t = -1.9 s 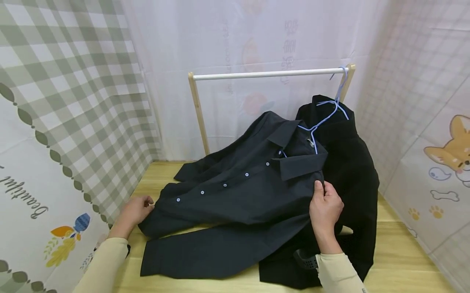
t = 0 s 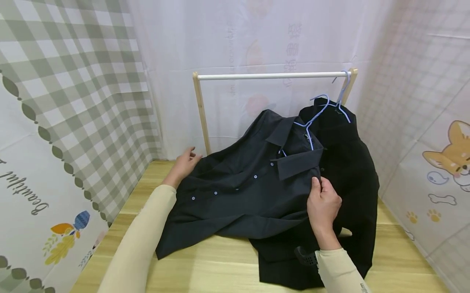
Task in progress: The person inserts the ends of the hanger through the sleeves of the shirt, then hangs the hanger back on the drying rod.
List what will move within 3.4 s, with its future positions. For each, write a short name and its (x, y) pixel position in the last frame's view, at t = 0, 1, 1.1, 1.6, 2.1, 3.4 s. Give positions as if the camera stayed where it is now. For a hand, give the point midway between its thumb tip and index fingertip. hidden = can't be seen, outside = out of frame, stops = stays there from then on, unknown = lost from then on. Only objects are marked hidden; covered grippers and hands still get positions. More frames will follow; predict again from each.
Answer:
dark gray button-up shirt: (251, 188) (253, 180) (254, 176) (252, 176) (239, 177) (229, 188)
blue wire hanger: (307, 128) (299, 104) (304, 97) (281, 90) (239, 91) (217, 107)
left hand: (202, 150) (212, 126) stops
right hand: (320, 177) (326, 158) (332, 152) (308, 142) (268, 136) (246, 195)

